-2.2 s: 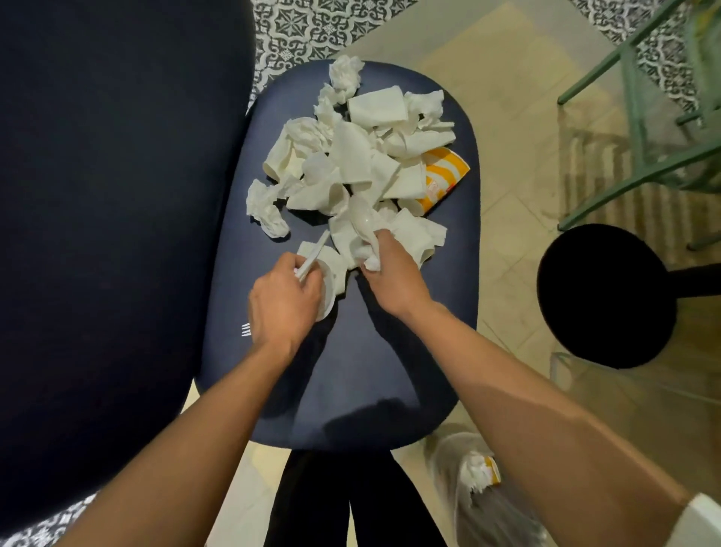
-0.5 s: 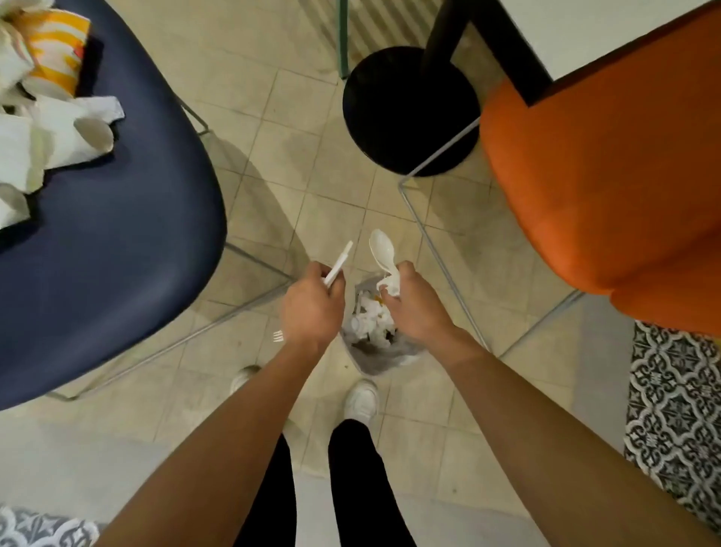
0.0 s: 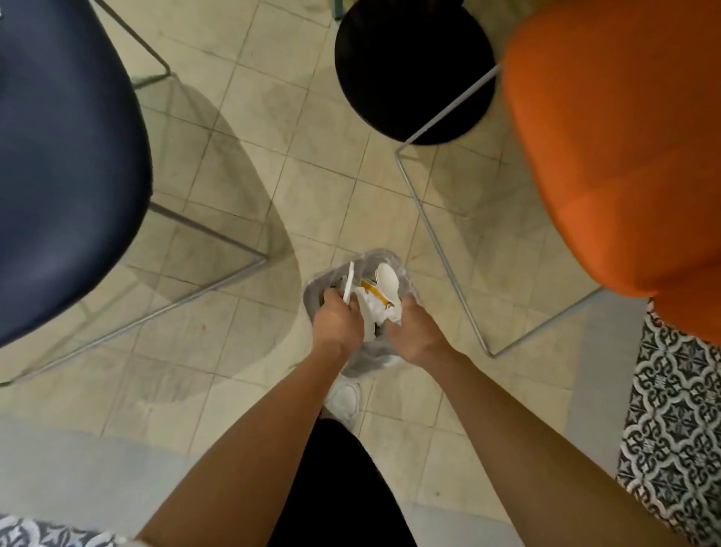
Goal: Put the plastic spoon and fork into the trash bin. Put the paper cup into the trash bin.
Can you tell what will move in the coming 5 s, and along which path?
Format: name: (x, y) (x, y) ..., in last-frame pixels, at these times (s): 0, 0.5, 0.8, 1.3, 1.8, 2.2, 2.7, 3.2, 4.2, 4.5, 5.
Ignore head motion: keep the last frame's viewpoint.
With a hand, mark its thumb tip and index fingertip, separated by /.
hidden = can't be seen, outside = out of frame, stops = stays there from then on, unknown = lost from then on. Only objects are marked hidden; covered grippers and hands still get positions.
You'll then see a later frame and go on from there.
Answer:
white plastic spoon with tissue: (390, 291) (368, 292) (363, 300) hidden hidden hidden hidden hidden hidden hidden hidden
left hand: (350, 292)/(341, 300) (359, 317)/(351, 314) (358, 304)/(348, 307) (349, 300)/(340, 287) (300, 260)/(287, 231) (113, 233)/(83, 195) outside outside outside outside outside
right hand: (382, 318)/(393, 299) (361, 307)/(372, 290) (354, 317)/(368, 300) (363, 308)/(371, 285) (339, 277)/(340, 245) (205, 224)/(202, 180) outside outside outside outside outside

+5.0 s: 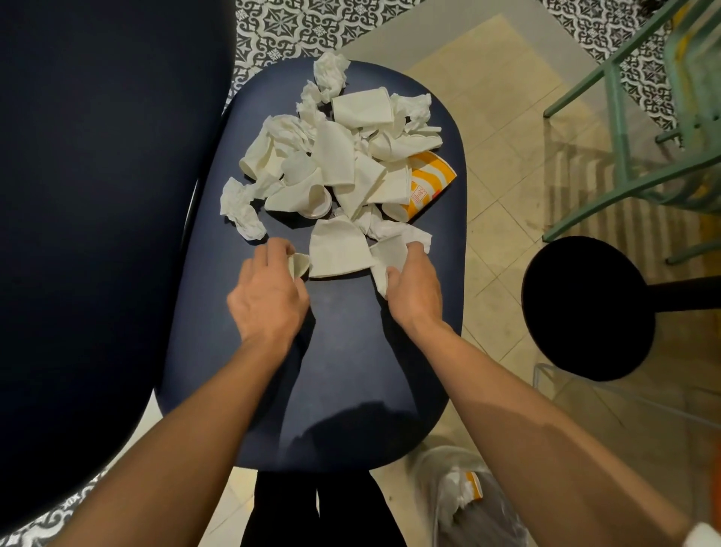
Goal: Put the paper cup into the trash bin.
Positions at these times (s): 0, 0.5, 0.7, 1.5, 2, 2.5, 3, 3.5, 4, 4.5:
flattened white paper cup: (293, 265) (337, 290) (353, 324) (496, 530) outside (471, 523) (454, 505) (458, 514) hidden hidden
flattened white paper cup: (389, 261) (410, 295) (417, 333) (538, 529) outside (490, 527) (470, 493) (474, 494) hidden hidden
left hand: (290, 276)/(285, 254) (328, 283)/(323, 270) (347, 319)/(343, 315) (488, 524)/(508, 501) (480, 543)/(489, 518) (464, 510)/(482, 491) (461, 483)/(472, 467) (463, 493)/(471, 472) (486, 530)/(499, 503) outside/(527, 521)
right hand: (391, 266)/(401, 251) (419, 302)/(424, 291) (427, 343)/(433, 331) outside/(561, 525) outside (503, 537)/(507, 513) (479, 502)/(482, 482) (475, 510)/(482, 492) (505, 545)/(512, 525) outside/(545, 542)

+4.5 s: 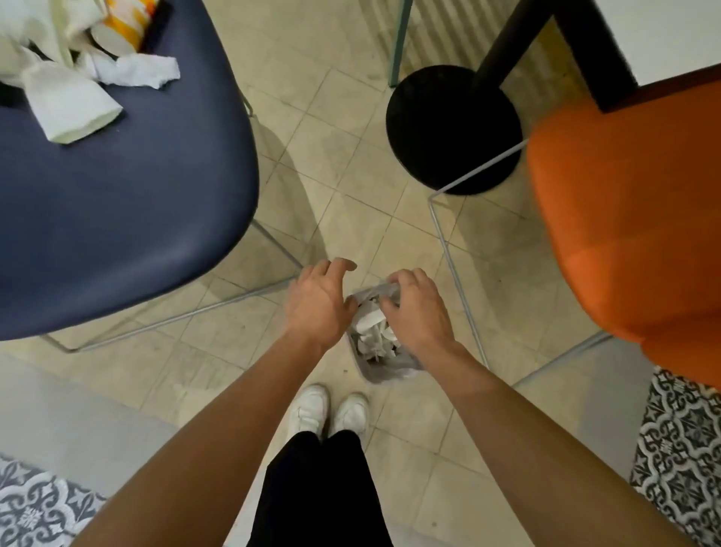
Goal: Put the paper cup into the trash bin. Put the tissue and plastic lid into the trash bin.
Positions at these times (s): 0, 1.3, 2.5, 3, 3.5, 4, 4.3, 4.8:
flattened white paper cup: (68, 103) (68, 103) (53, 95) (45, 103) (24, 107) outside outside outside
crumpled white tissue: (137, 70) (137, 70) (109, 67) (113, 100) (110, 93) (36, 90) (21, 81) (7, 50)
left hand: (356, 290)/(351, 257) (53, 172)/(8, 143) (43, 92)/(14, 63) (36, 97)/(6, 72) (13, 101)/outside outside outside outside
right hand: (384, 290)/(389, 275) (121, 136)/(142, 126) (93, 68)/(88, 51) (104, 86)/(100, 72) (65, 74)/(85, 83) outside outside outside

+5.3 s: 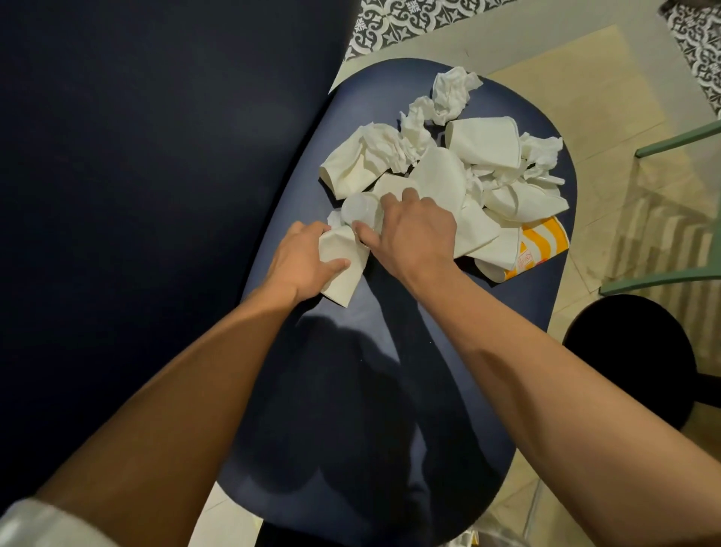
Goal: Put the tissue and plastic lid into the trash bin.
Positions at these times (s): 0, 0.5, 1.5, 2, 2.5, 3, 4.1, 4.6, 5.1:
flattened white paper cup: (344, 264) (343, 266) (341, 271) (353, 284) (425, 364) (516, 520) outside outside (461, 538)
crumpled white tissue: hidden hidden hidden (399, 235) (492, 369) (552, 528) outside outside (462, 546)
crumpled white tissue: (335, 219) (332, 223) (331, 230) (342, 239) hidden hidden hidden hidden hidden
small clear plastic lid: (360, 210) (355, 213) (351, 215) (389, 218) (473, 330) (533, 471) outside outside hidden
crushed white paper cup: (391, 187) (395, 203) (403, 234) stops
left hand: (348, 258)/(329, 228) (347, 258)/(329, 229) (346, 266)/(325, 242) (357, 274)/(336, 255) (424, 348)/(411, 308) (508, 485)/(515, 444) outside outside/(483, 533) outside/(459, 517)
right hand: (357, 215)/(392, 204) (356, 209)/(385, 192) (346, 229)/(363, 193) (366, 242)/(383, 201) (455, 354)/(481, 329) (521, 504)/(551, 478) outside outside outside/(474, 532)

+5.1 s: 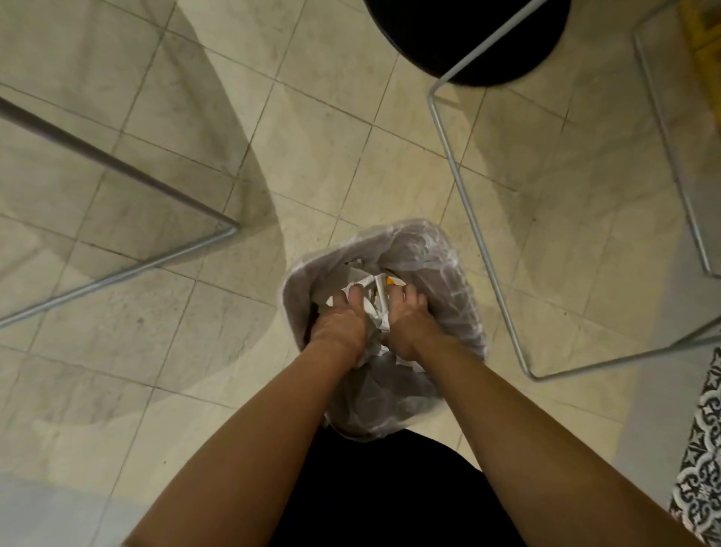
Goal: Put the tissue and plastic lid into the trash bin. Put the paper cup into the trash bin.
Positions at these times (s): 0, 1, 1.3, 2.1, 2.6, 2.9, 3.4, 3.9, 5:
flattened white paper cup: (358, 302) (352, 329) (352, 329) (352, 329) (352, 329) (352, 329) hidden hidden hidden
crumpled white tissue: (385, 315) (406, 325) stops
left hand: (361, 327)/(354, 285) (335, 334)/(340, 211) unknown
right hand: (375, 332)/(391, 286) (354, 321)/(370, 234) (190, 221)/(219, 92) unknown

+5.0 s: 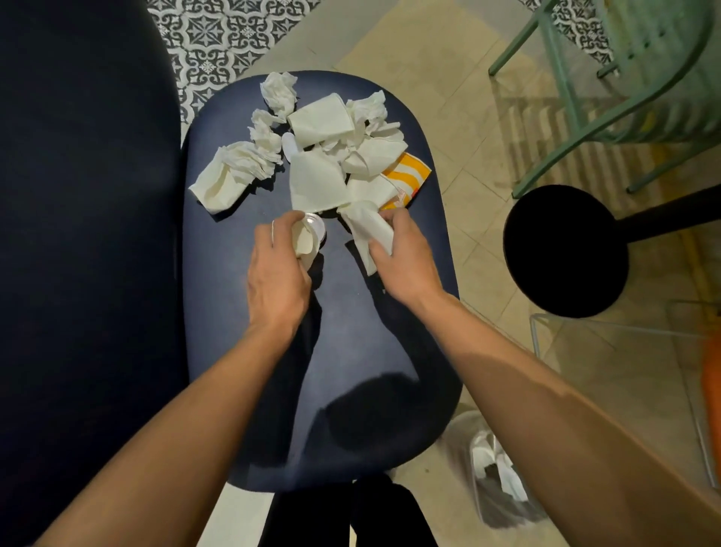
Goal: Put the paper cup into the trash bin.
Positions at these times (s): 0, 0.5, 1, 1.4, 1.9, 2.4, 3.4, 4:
crushed white paper cup: (304, 240) (423, 329) (521, 418) (521, 467) (521, 497) (501, 468) (513, 479) hidden
crushed white paper cup: (367, 231) (470, 323) (545, 415) (551, 457) (536, 474) (512, 454) (519, 468) hidden
left hand: (294, 258)/(296, 213) (412, 341)/(420, 302) (503, 426)/(523, 390) (514, 476)/(521, 441) (518, 504)/(518, 473) (500, 478)/(492, 444) (510, 485)/(508, 454) (529, 508)/(516, 468)
right hand: (372, 238)/(379, 215) (475, 337)/(489, 313) (551, 432)/(562, 410) (558, 474)/(566, 455) (546, 488)/(545, 472) (524, 471)/(517, 452) (520, 479)/(519, 457) (537, 500)/(532, 478)

